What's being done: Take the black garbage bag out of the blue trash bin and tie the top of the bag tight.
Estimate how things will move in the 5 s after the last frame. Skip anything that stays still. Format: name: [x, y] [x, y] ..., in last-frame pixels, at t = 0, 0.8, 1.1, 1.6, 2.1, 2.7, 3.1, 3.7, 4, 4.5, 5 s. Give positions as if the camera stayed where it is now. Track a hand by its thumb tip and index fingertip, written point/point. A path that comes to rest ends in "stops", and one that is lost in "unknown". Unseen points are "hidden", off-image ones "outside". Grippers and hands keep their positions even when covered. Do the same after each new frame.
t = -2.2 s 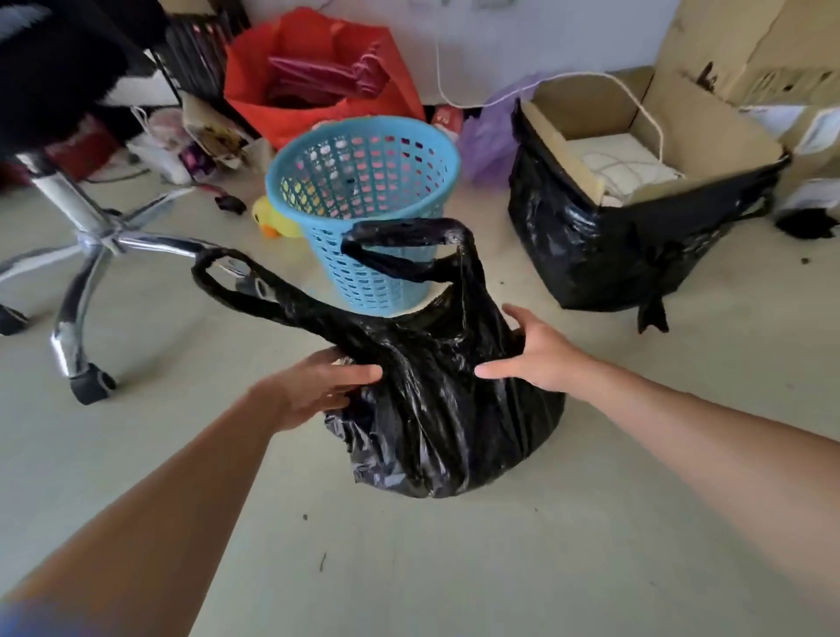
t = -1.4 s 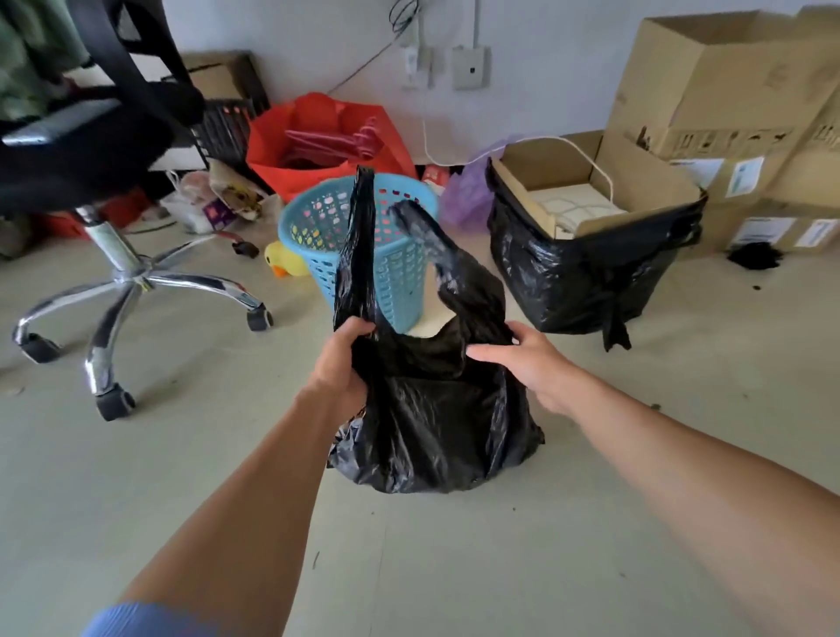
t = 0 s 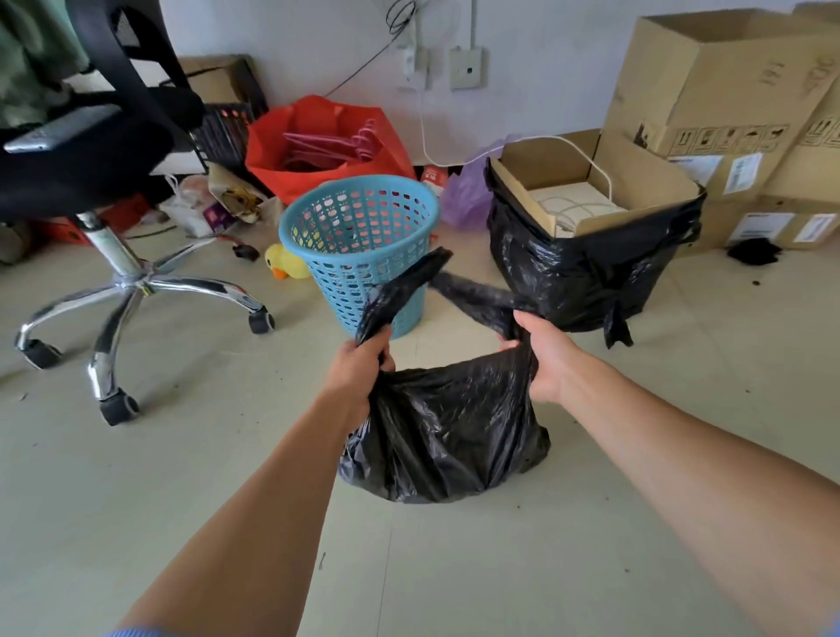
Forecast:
small black garbage bag: [444, 423] [464, 445] [458, 447] [462, 450] [455, 438] [450, 457] [446, 465] [464, 478] [465, 481] [452, 463] [462, 477]
left hand: [390, 330]/[384, 351] [458, 395]/[455, 392] [446, 397]/[443, 397] [445, 413]/[446, 411] [393, 333]/[400, 332] [420, 389]/[403, 398] [425, 420]/[407, 429] [403, 316]/[403, 343] [422, 370]/[410, 385] [359, 355]/[359, 359] [386, 298]/[398, 303]
right hand: [508, 314]/[502, 333] [479, 331]/[494, 343] [478, 334]/[476, 351] [474, 349]/[501, 361] [496, 317]/[483, 329] [572, 335]/[559, 348] [500, 343]/[493, 370] [461, 389]/[475, 393] [465, 397]/[482, 406] [463, 347]/[453, 358] [427, 430]/[473, 423]

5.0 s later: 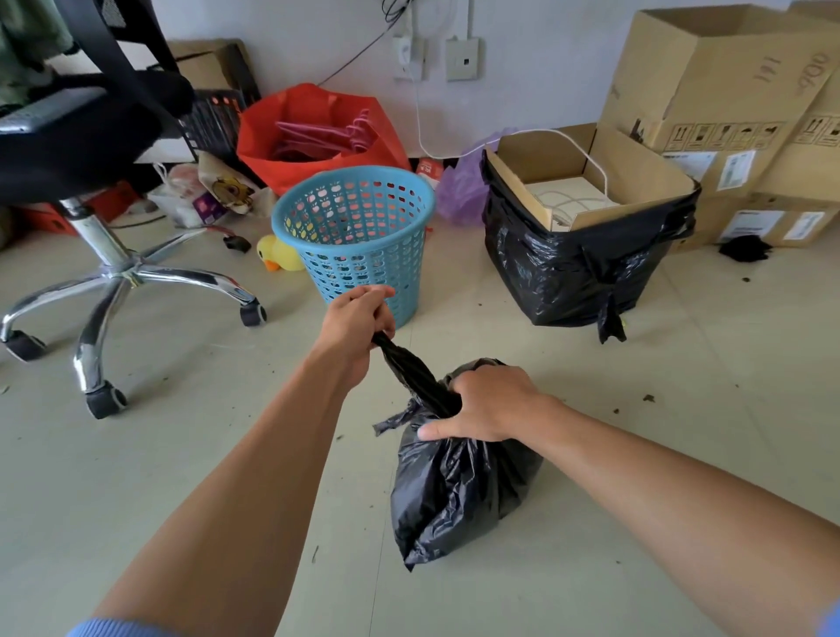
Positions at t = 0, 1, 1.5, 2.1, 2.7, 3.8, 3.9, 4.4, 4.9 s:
small black garbage bag: [457, 470] [444, 455] [430, 455] [437, 467] [434, 474] [462, 500] [462, 504] [470, 497] [465, 477]
left hand: [381, 289]/[393, 295] [417, 403]/[424, 396] [422, 415]/[425, 411] [434, 430]/[432, 425] [402, 390]/[407, 390] [460, 414]/[471, 406] [448, 407]/[462, 403] [463, 417]/[465, 424] [422, 416]/[405, 421]
right hand: [422, 423]/[468, 417] [456, 372]/[457, 381] [460, 400]/[463, 387] [471, 392]/[474, 393] [465, 374]/[486, 399] [537, 354]/[522, 368] [534, 360]/[518, 373] [539, 343]/[524, 352] [562, 345]/[553, 362]

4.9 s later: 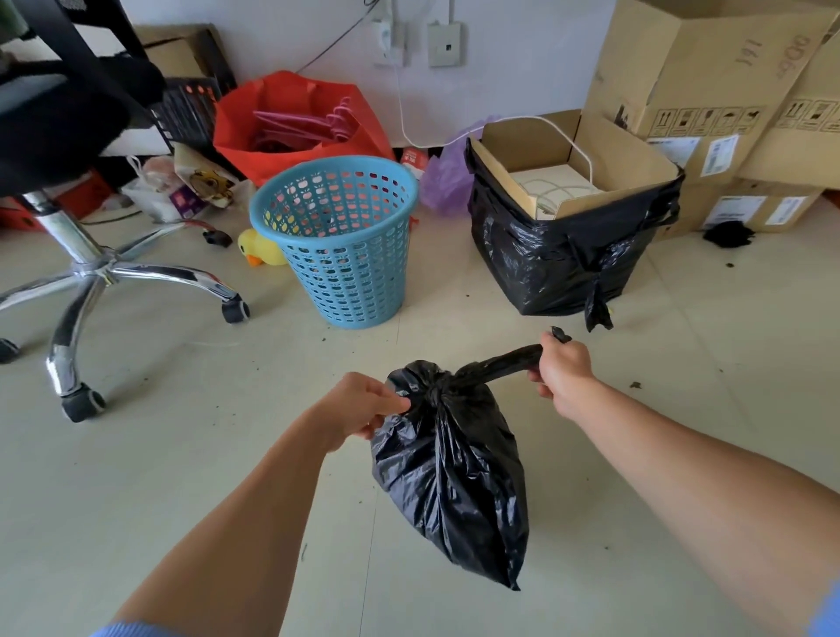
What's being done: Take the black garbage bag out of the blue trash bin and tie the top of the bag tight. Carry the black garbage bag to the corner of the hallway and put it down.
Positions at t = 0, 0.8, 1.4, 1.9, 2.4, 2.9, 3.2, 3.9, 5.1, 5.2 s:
small black garbage bag: [453, 470] [436, 431] hidden hidden hidden hidden hidden hidden hidden hidden
left hand: [408, 411]/[391, 416] [315, 557]/[318, 566] unknown
right hand: [548, 335]/[540, 352] [522, 398]/[526, 399] unknown

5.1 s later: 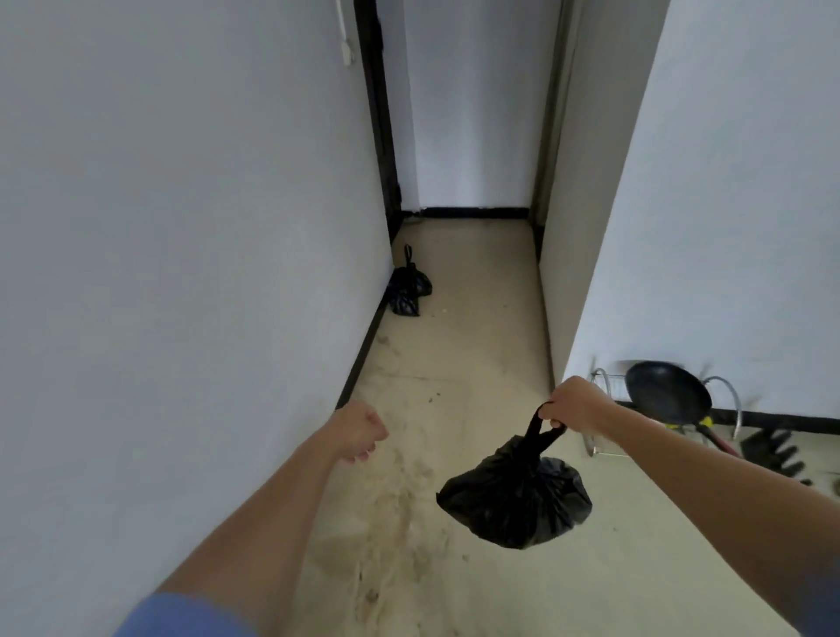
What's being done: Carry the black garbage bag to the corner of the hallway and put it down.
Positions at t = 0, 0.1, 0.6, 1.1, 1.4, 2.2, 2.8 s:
small black garbage bag: [516, 494] [498, 445] [471, 294] [447, 230] [441, 213] [394, 252] [391, 285]
left hand: [383, 430]/[380, 436] [393, 388]/[389, 393] [400, 276]/[396, 283] [394, 220]/[392, 225] [399, 203]/[400, 204] [376, 251]/[377, 253] [377, 288]/[378, 290]
right hand: [544, 412]/[553, 423] [524, 380]/[529, 387] [474, 268]/[480, 268] [459, 216]/[461, 212] [446, 205]/[450, 204] [403, 251]/[407, 247] [399, 284]/[401, 285]

